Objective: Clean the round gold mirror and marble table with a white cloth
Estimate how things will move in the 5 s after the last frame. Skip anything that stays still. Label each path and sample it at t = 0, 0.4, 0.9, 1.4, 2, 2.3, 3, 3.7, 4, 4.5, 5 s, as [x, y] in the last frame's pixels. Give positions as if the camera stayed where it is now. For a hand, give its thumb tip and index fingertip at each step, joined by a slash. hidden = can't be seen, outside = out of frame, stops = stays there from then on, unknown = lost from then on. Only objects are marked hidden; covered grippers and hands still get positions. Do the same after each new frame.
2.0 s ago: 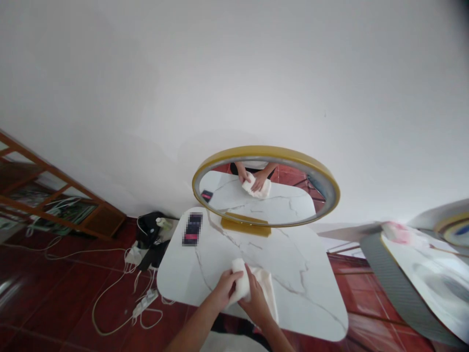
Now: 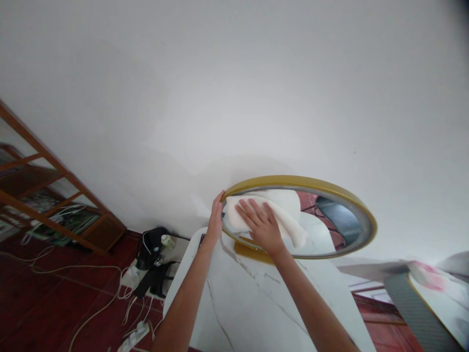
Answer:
white cloth: [262, 217] [282, 207] [266, 213] [248, 237] [247, 247] [245, 234] [245, 239] [260, 252] [280, 271] [291, 274] [301, 274]
left hand: [220, 203]/[223, 193] [220, 204]/[222, 193] [218, 204]/[221, 195] [213, 218]/[215, 209] [210, 218]/[214, 208] [211, 220]/[213, 210] [215, 225]/[220, 220] [232, 238]/[235, 235] [232, 241]/[235, 239] [247, 245]/[250, 243] [263, 251]/[268, 250]
right hand: [254, 224]/[238, 208] [260, 214]/[254, 195] [250, 220]/[239, 204] [235, 236]/[222, 227] [235, 242]/[226, 233] [235, 235]/[224, 223] [235, 241]/[226, 228] [254, 256]/[244, 242] [271, 269]/[260, 252] [281, 268]/[270, 253] [298, 277]/[286, 258]

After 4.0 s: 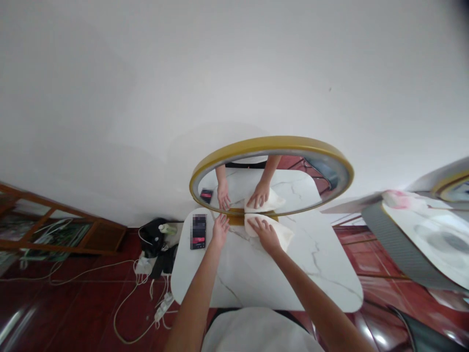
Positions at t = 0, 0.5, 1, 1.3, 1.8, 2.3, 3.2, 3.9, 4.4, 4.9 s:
white cloth: [268, 231] [279, 230] [288, 228] [296, 223] [315, 219] [345, 208] [343, 199] [362, 181] [364, 175] [357, 160]
left hand: [220, 216]/[223, 213] [235, 216]/[239, 213] [252, 217]/[257, 215] [260, 217]/[266, 216] [274, 215]/[280, 215] [279, 215]/[285, 214] [353, 204]/[370, 187] [344, 176]/[357, 156] [323, 169]/[339, 144] [309, 169]/[320, 141]
right hand: [261, 230]/[248, 219] [270, 228]/[258, 217] [286, 231]/[273, 218] [294, 229]/[283, 215] [313, 229]/[307, 212] [339, 219]/[345, 204] [332, 207]/[353, 192] [352, 188]/[375, 167] [354, 182]/[377, 159] [323, 172]/[336, 145]

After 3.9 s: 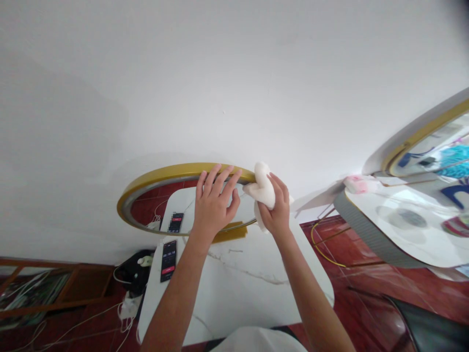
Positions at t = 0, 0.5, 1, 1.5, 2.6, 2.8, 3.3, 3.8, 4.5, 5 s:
white cloth: [264, 191] [257, 187] [232, 179] [216, 181] [184, 212] [172, 219] [181, 234] [186, 234] [162, 219] [199, 234]
left hand: [236, 193]/[242, 172] [205, 193]/[208, 169] [191, 196]/[190, 170] [145, 210]/[137, 184] [124, 231]/[110, 217] [129, 236]/[123, 223] [125, 236]/[126, 223] [126, 236]/[126, 223] [131, 235]/[125, 223] [150, 237]/[138, 230]
right hand: [260, 199]/[268, 176] [253, 194]/[260, 172] [213, 193]/[207, 170] [203, 193]/[194, 169] [167, 230]/[158, 209] [156, 237]/[144, 218] [167, 244]/[146, 245] [177, 242]/[159, 241] [153, 229]/[136, 216] [192, 241]/[175, 235]

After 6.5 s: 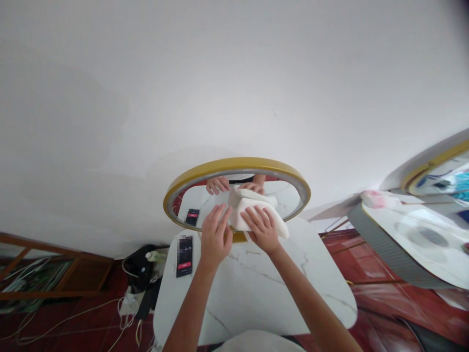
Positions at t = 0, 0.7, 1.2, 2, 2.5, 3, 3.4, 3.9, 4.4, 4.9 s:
white cloth: [259, 217] [270, 217] [268, 219] [269, 227] [261, 241] [261, 243] [274, 228] [287, 220] [303, 211] [302, 214]
left hand: [228, 227]/[232, 210] [233, 224]/[237, 205] [233, 223]/[237, 205] [245, 232]/[250, 219] [245, 229]/[248, 222] [244, 228]/[247, 223] [245, 228]/[247, 223] [280, 215]/[283, 210] [281, 210]/[282, 204] [271, 215]/[274, 209]
right hand: [249, 226]/[242, 214] [258, 225]/[252, 212] [254, 226]/[245, 213] [261, 233]/[254, 219] [254, 241]/[246, 227] [249, 243]/[240, 232] [273, 234]/[270, 220] [288, 227]/[289, 212] [296, 217]/[303, 201] [296, 222]/[302, 206]

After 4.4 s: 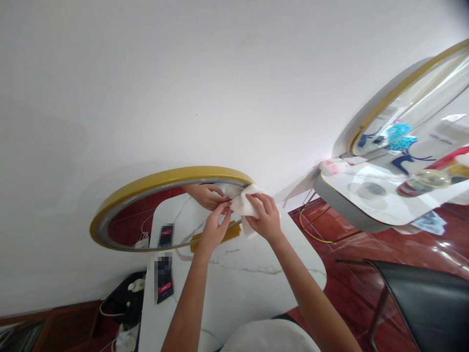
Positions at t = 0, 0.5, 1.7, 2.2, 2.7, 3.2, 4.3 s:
white cloth: [251, 205] [255, 208] [248, 202] [247, 192] [242, 185] [255, 236] [215, 284]
left hand: [230, 211]/[233, 204] [225, 217]/[228, 210] [212, 215]/[219, 194] [199, 196]/[197, 174] [202, 196]/[198, 174] [214, 225]/[213, 204] [207, 302]/[216, 308]
right hand: [247, 213]/[248, 197] [252, 216]/[252, 200] [249, 212]/[253, 197] [247, 199]/[245, 182] [230, 192]/[225, 173] [259, 223]/[265, 207] [218, 291]/[209, 276]

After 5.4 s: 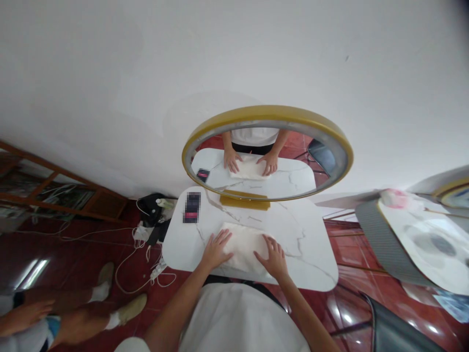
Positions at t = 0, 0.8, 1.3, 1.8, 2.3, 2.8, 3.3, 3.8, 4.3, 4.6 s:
white cloth: [245, 247] [243, 238] [241, 229] [238, 255] [237, 224] [229, 252] [198, 248] [215, 246] [282, 262] [294, 262]
left hand: [232, 254]/[232, 234] [235, 247]/[237, 232] [234, 237]/[237, 224] [229, 264]/[232, 247] [230, 231]/[233, 218] [221, 259]/[224, 243] [189, 254]/[194, 240] [207, 253]/[211, 239] [269, 274]/[277, 254] [285, 276]/[291, 255]
right hand: [256, 252]/[263, 235] [243, 253]/[247, 231] [243, 243]/[246, 225] [242, 270]/[244, 248] [239, 234]/[242, 218] [232, 264]/[236, 244] [199, 265]/[204, 240] [225, 264]/[223, 243] [295, 280]/[292, 259] [300, 275]/[304, 257]

